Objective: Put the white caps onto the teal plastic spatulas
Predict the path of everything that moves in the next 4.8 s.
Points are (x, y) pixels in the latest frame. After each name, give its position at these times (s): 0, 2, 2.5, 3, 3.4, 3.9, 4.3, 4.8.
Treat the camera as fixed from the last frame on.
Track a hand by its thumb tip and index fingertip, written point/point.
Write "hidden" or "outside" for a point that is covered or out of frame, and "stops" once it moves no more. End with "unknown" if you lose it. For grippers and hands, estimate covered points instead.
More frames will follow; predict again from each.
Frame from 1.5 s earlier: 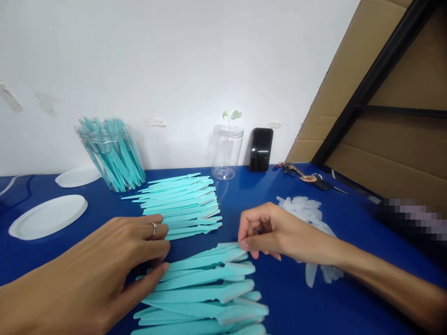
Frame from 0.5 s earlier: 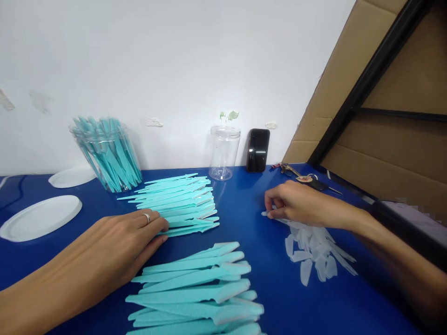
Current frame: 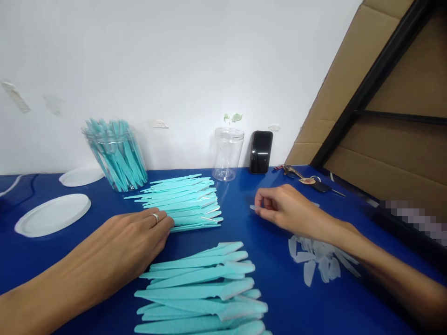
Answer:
teal plastic spatula: (183, 223) hidden hidden (197, 227) (200, 236) (207, 224) (205, 215) (198, 237)
translucent white cap: (256, 208) (254, 200) (244, 204) (237, 219) (238, 225) (245, 209) (244, 203) (230, 232)
teal plastic spatula: (180, 228) hidden hidden hidden (196, 253) (199, 249) (196, 258) (196, 258)
right hand: (257, 212)/(260, 215) (245, 191)/(250, 202) (245, 205)/(250, 205) (238, 221)/(246, 220) (239, 227)/(249, 226) (246, 217)/(255, 216) (247, 207)/(258, 210) (234, 233)/(239, 241)

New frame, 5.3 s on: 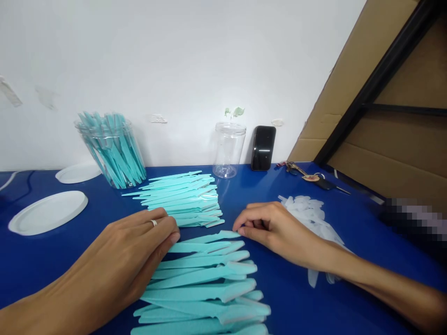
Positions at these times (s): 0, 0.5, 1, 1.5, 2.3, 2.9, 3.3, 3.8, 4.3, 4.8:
teal plastic spatula: (196, 258) hidden hidden hidden (196, 260) (194, 273) (194, 273) (196, 233) (193, 245) (197, 249)
translucent white cap: hidden (283, 198) (285, 198) (252, 208) (237, 243) (237, 264) (237, 264) (242, 230) (237, 235) (234, 241)
left hand: (174, 230)/(177, 244) (173, 238)/(172, 249) (174, 236)/(172, 247) (174, 232)/(170, 250) (176, 235)/(171, 253) (173, 254)/(172, 285) (167, 260)/(173, 290) (164, 224)/(156, 244) (176, 233)/(173, 250) (189, 256)/(189, 246)
right hand: (237, 230)/(233, 238) (279, 179)/(278, 184) (283, 194)/(284, 200) (248, 213)/(258, 212) (230, 263)/(244, 239) (219, 293)/(239, 264) (218, 292)/(236, 265) (230, 245)/(252, 232) (229, 242)/(242, 236) (233, 232)/(233, 237)

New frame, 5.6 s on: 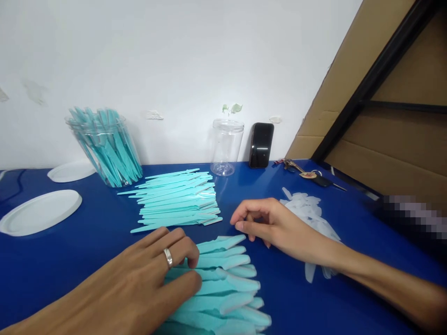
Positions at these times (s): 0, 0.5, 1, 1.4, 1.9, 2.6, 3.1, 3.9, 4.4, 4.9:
teal plastic spatula: (176, 224) (176, 224) (176, 224) (181, 223) (178, 223) (177, 223) (176, 225) (177, 223) (177, 224) (191, 220)
translucent white cap: hidden hidden hidden hidden hidden (275, 191) (257, 188) (248, 199) (247, 198) (235, 214)
right hand: (233, 227)/(234, 232) (233, 238)/(235, 236) (233, 231)/(235, 235) (233, 230)/(235, 234) (254, 191)/(254, 196) (279, 193)/(282, 197) (264, 190)/(264, 194) (253, 202)/(255, 205) (253, 202)/(254, 206) (238, 213)/(242, 221)

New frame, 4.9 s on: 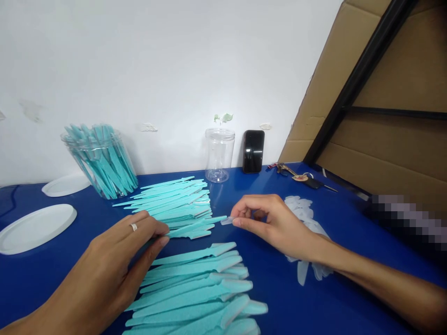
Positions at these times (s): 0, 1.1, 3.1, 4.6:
teal plastic spatula: (184, 230) (186, 234) (194, 255) (188, 252)
translucent white cap: (228, 221) (226, 223) (232, 246) (222, 237)
right hand: (231, 220)/(235, 227) (234, 225)/(236, 225) (240, 252)/(241, 255) (242, 210)/(236, 216)

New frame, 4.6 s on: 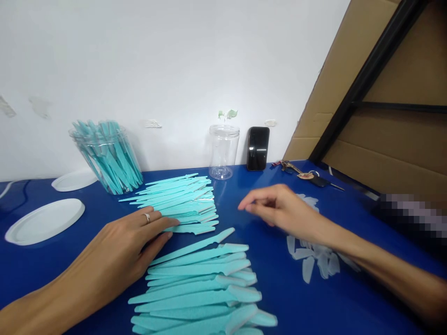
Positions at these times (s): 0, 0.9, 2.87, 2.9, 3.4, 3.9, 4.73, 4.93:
teal plastic spatula: (178, 228) (178, 228) (175, 228) (176, 236) (182, 249) stops
translucent white cap: hidden (278, 204) (234, 216) (234, 217) (229, 228) stops
teal plastic spatula: hidden (178, 222) (170, 216) (172, 218) (180, 231) stops
left hand: (170, 233)/(179, 225) (167, 232)/(167, 232) (166, 226)/(162, 236) (165, 227)/(163, 239) (170, 243)/(161, 263) (170, 242)/(159, 269) (170, 246)/(163, 265) (172, 244)/(162, 263)
right hand: (245, 206)/(239, 213) (286, 211)/(289, 212) (234, 223)/(242, 214) (234, 224)/(242, 214) (232, 232)/(239, 223) (233, 227)/(241, 222) (237, 225)/(240, 221) (237, 224)/(242, 221)

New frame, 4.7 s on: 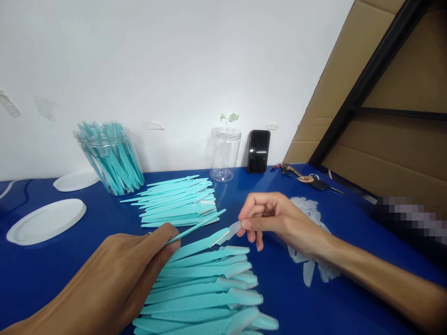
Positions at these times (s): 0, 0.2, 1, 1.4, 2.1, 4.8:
translucent white cap: (233, 229) (235, 229) (235, 230) (234, 231) (233, 247) hidden
left hand: (174, 247)/(166, 266) (175, 245)/(165, 264) (179, 246)/(165, 273) (181, 249)/(162, 278) (171, 239)/(171, 248) unknown
right hand: (239, 228)/(242, 224) (239, 226)/(244, 223) (239, 227)/(243, 223) (237, 229)/(243, 225) (243, 252)/(248, 243) (235, 240)/(243, 223)

